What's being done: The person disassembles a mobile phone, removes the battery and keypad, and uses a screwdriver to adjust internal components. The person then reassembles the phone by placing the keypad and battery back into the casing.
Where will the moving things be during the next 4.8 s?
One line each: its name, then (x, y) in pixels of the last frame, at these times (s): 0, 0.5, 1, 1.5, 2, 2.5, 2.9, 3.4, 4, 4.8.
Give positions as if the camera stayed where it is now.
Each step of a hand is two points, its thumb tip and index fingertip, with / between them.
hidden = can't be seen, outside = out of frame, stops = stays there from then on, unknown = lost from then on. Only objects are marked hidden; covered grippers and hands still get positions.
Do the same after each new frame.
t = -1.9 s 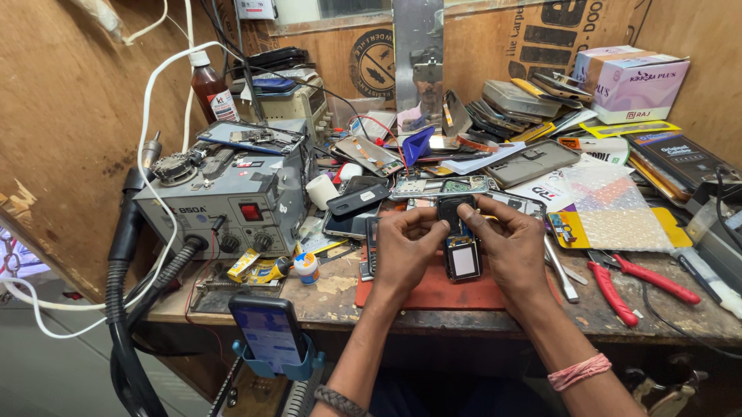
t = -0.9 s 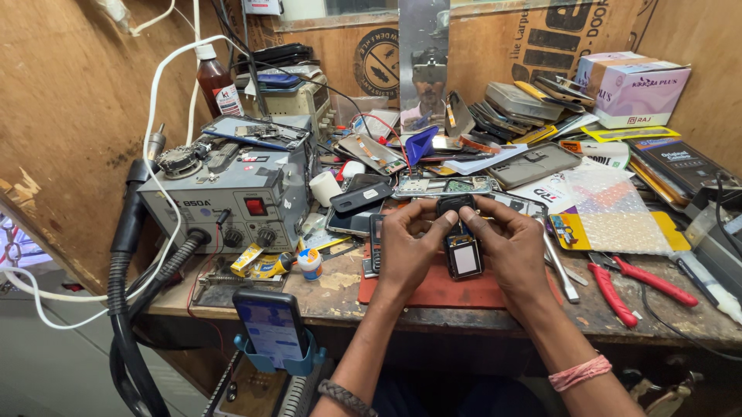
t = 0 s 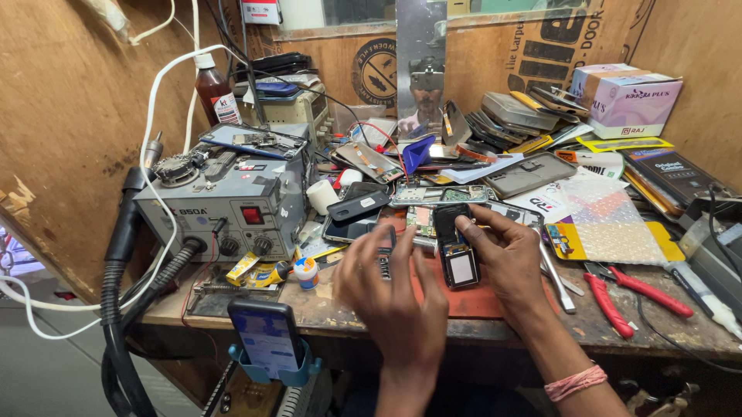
left hand: (415, 257)/(404, 228) (374, 283)/(299, 274) (374, 284)/(310, 270) (423, 217)/(400, 190) (457, 216)/(454, 208) (453, 215)/(452, 201) (451, 211)/(451, 197) (449, 212)/(449, 196) (457, 217)/(457, 199) (457, 217)/(458, 199)

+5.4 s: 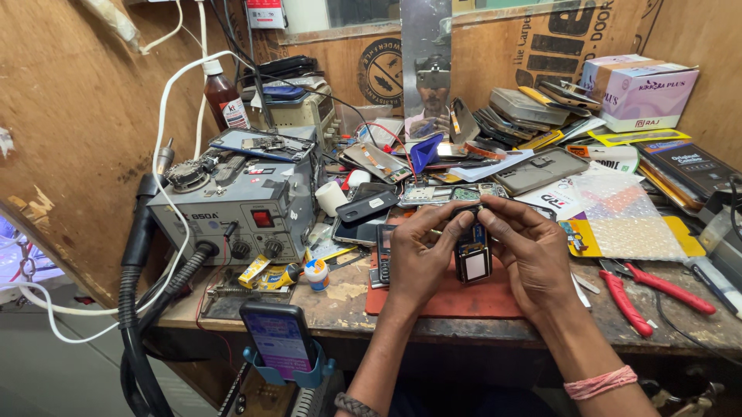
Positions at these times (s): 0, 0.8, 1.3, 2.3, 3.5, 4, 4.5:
right hand: (489, 220)/(486, 200) (493, 220)/(485, 204) (483, 216)/(477, 197) (489, 212)/(480, 198) (472, 211)/(478, 201) (475, 213)/(479, 203) (484, 213)/(485, 200)

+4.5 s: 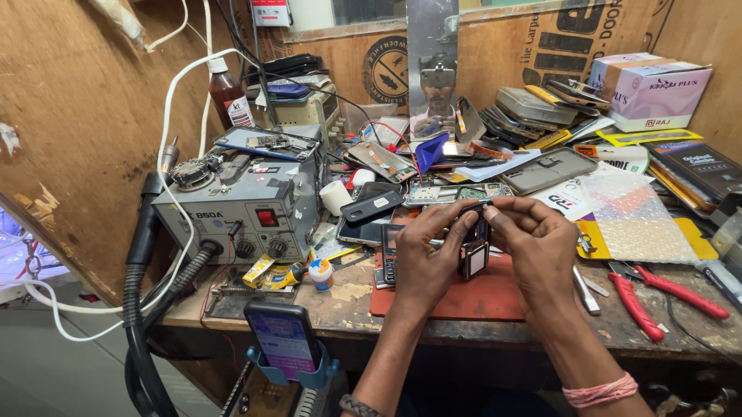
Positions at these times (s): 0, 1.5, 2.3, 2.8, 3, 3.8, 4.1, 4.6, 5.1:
opened black keypad phone with exposed circuit board and display: (475, 239) (472, 231) (485, 218) (483, 218) (482, 218) (485, 229) (482, 233) (477, 233) (476, 236)
left hand: (474, 216)/(475, 197) (465, 217)/(458, 208) (484, 239)/(469, 210) (484, 238)/(464, 209) (486, 239)/(467, 208) (487, 206)/(484, 195) (486, 205)/(481, 197) (480, 210)/(476, 202) (484, 203)/(476, 203)
right hand: (491, 213)/(493, 200) (486, 219)/(485, 203) (503, 212)/(512, 185) (505, 211)/(502, 184) (503, 211)/(502, 183) (481, 225)/(483, 189) (479, 228)/(482, 192) (478, 233)/(480, 188) (480, 233)/(479, 186)

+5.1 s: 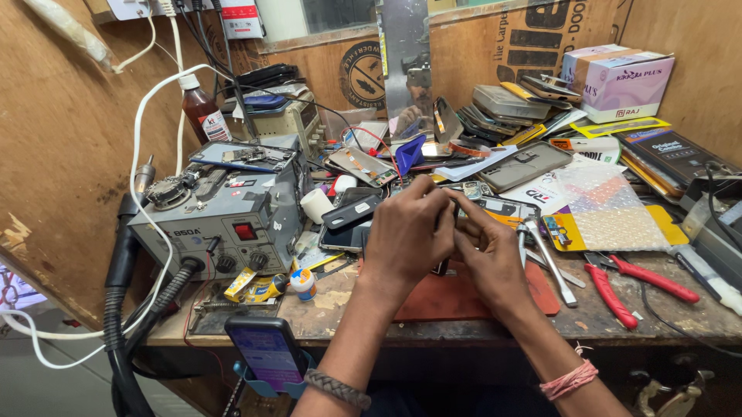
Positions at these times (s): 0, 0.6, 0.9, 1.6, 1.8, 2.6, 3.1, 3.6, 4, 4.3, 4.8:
left hand: (451, 205)/(443, 205) (444, 208)/(448, 196) (445, 207)/(445, 198) (441, 201)/(444, 189) (446, 202)/(444, 194) (449, 202)/(440, 188) stops

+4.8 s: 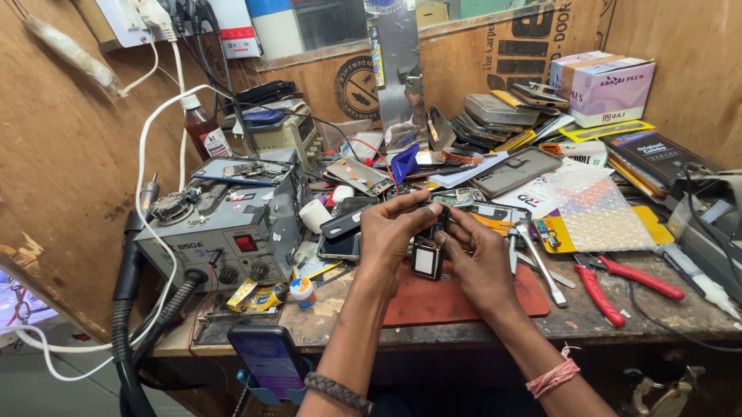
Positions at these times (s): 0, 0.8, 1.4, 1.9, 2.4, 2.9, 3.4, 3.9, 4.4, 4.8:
left hand: (435, 213)/(429, 194) (434, 211)/(429, 193) (432, 213)/(427, 194) (429, 213)/(425, 195) (432, 213)/(423, 193) (430, 264)/(408, 252) (427, 254)/(407, 235) (429, 224)/(417, 214) (423, 227)/(415, 216) (430, 237)/(424, 224)

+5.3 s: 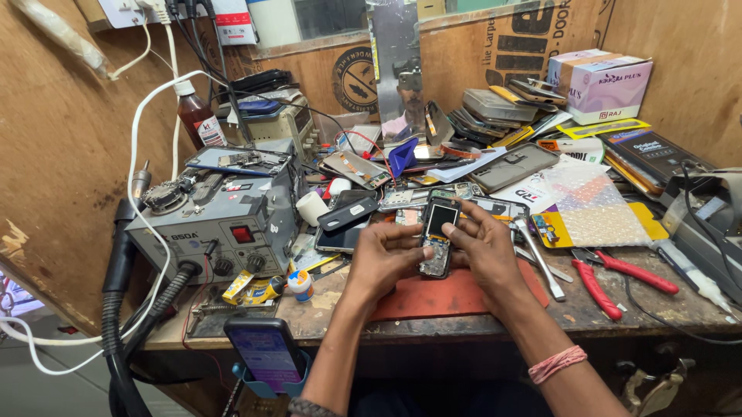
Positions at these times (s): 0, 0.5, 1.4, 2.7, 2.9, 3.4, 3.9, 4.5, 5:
left hand: (426, 250)/(423, 234) (425, 264)/(427, 239) (417, 251)/(418, 242) (412, 253)/(417, 245) (412, 252)/(415, 244) (412, 247)/(417, 248) (408, 250)/(416, 243) (412, 247)/(417, 246) (415, 250)/(418, 248)
right hand: (445, 227)/(444, 200) (457, 221)/(457, 203) (459, 218)/(461, 203) (453, 216)/(459, 191) stops

